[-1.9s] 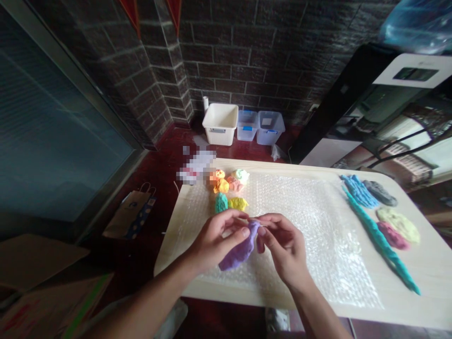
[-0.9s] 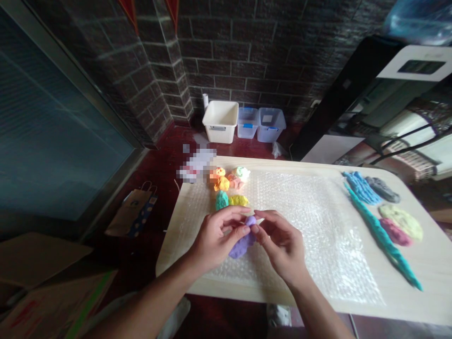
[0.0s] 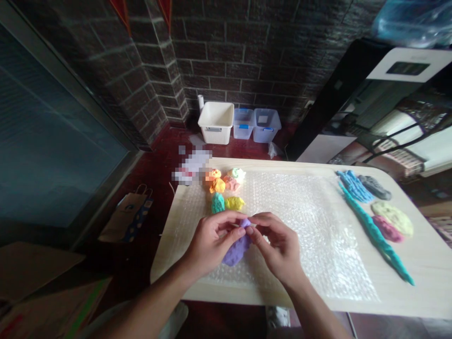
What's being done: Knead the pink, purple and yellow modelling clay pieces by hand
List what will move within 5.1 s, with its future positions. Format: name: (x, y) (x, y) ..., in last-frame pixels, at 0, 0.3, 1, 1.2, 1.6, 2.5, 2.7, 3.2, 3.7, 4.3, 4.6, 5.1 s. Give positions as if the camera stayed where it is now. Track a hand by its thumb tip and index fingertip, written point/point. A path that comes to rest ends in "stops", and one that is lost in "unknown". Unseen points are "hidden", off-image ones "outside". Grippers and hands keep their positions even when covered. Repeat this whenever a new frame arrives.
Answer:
purple modelling clay: (237, 249) (236, 249) (241, 251) (240, 250) (236, 249) (236, 239) (235, 232) (233, 232) (232, 230) (234, 242) (233, 242) (236, 227)
left hand: (246, 228)/(248, 218) (247, 227)/(246, 218) (246, 229)/(243, 217) (246, 228)/(242, 215) (246, 228)/(242, 216) (246, 226)/(245, 229) (246, 227)/(245, 228) (244, 233)/(246, 230) (247, 231)/(246, 227) (246, 225)/(248, 223) stops

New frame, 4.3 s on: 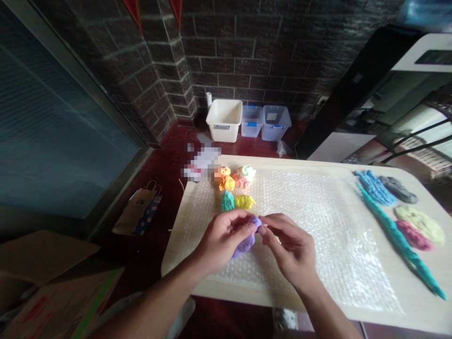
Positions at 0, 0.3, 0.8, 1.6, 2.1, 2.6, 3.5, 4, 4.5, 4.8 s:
purple modelling clay: (246, 242) (244, 241) (247, 226) (245, 246) (249, 254) (246, 253) (246, 256) (244, 246) (242, 251) (240, 250)
left hand: (259, 224)/(260, 222) (257, 225)/(259, 223) (259, 230)/(258, 220) (258, 223)/(259, 221) (264, 235)/(261, 224) (263, 232)/(261, 225) (262, 239)/(261, 233) (258, 233)/(259, 226) (257, 231)/(260, 225) (258, 227)/(260, 220)
right hand: (261, 232)/(257, 219) (260, 233)/(253, 221) (263, 231)/(258, 218) (263, 231)/(261, 223) (264, 231)/(262, 226) (264, 235)/(258, 226) (260, 237)/(262, 237) (260, 238)/(254, 235) (262, 241)/(253, 235) (262, 244)/(255, 233)

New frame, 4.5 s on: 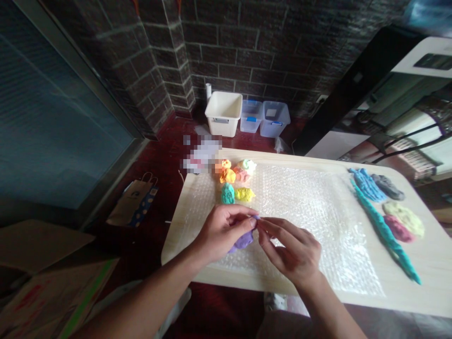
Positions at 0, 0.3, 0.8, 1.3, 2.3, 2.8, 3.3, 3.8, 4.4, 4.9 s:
purple modelling clay: (244, 240) (242, 238) (241, 236) (244, 242) (249, 225) (250, 223) (255, 226) stops
left hand: (259, 221)/(261, 216) (260, 217)/(261, 211) (258, 214)/(257, 211) (263, 219)/(263, 217) (266, 229)/(261, 217) (258, 228)/(257, 221) (253, 227)/(257, 226) (252, 227)/(256, 229) (252, 226)/(257, 224) (248, 224)/(254, 225)
right hand: (263, 231)/(255, 224) (263, 233)/(257, 223) (263, 239)/(255, 227) (264, 229)/(261, 223) (266, 221)/(264, 216) (265, 224)/(263, 221) (260, 229)/(258, 225) (258, 231)/(256, 229) (261, 229)/(257, 223) (256, 228)/(254, 224)

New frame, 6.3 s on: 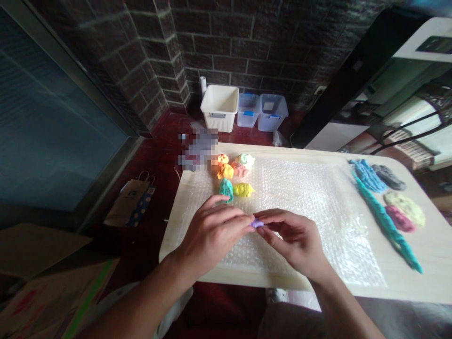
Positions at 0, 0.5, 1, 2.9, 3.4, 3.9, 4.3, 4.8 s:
purple modelling clay: (256, 224) (256, 225) (239, 228) hidden (251, 245) (229, 243) (236, 205) (249, 210)

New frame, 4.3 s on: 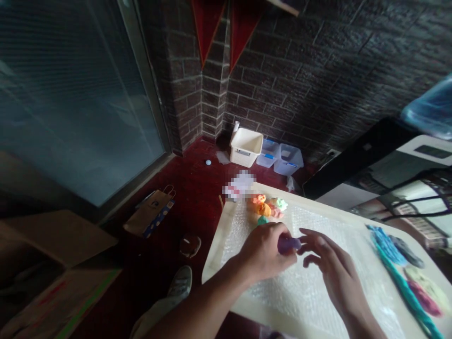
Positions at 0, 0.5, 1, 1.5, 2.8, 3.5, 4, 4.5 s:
purple modelling clay: (287, 245) (295, 252) (295, 252) (298, 254) (294, 264) (288, 264) (289, 258) (288, 255)
left hand: (295, 251)/(291, 245) (299, 256)/(303, 249) (295, 256)/(300, 252) (297, 255)/(302, 253) (303, 258)/(297, 259) (303, 259)/(296, 263) (303, 259)/(296, 263) (296, 259)/(296, 257)
right hand: (315, 237)/(301, 231) (311, 257)/(303, 248) (304, 259)/(300, 250) (306, 261)/(303, 249) (304, 265)/(301, 254) (306, 258)/(297, 250) (304, 258)/(294, 252) (305, 261)/(297, 258)

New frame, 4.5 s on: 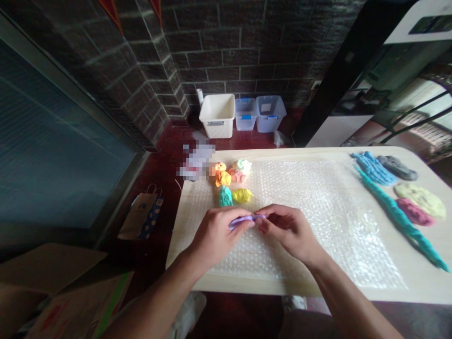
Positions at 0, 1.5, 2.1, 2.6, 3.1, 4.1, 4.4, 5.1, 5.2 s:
left hand: (252, 222)/(254, 219) (248, 223)/(252, 226) (247, 226)/(251, 209) (246, 224)/(251, 214) (252, 230)/(253, 220) (248, 229)/(253, 215) (250, 227)/(253, 218) stops
right hand: (258, 223)/(254, 221) (254, 222)/(252, 222) (259, 227)/(250, 224) (255, 228)/(249, 221) (255, 230)/(253, 221) (254, 228)/(252, 221) (253, 226)/(251, 224) (256, 223)/(252, 212) (258, 223)/(253, 211)

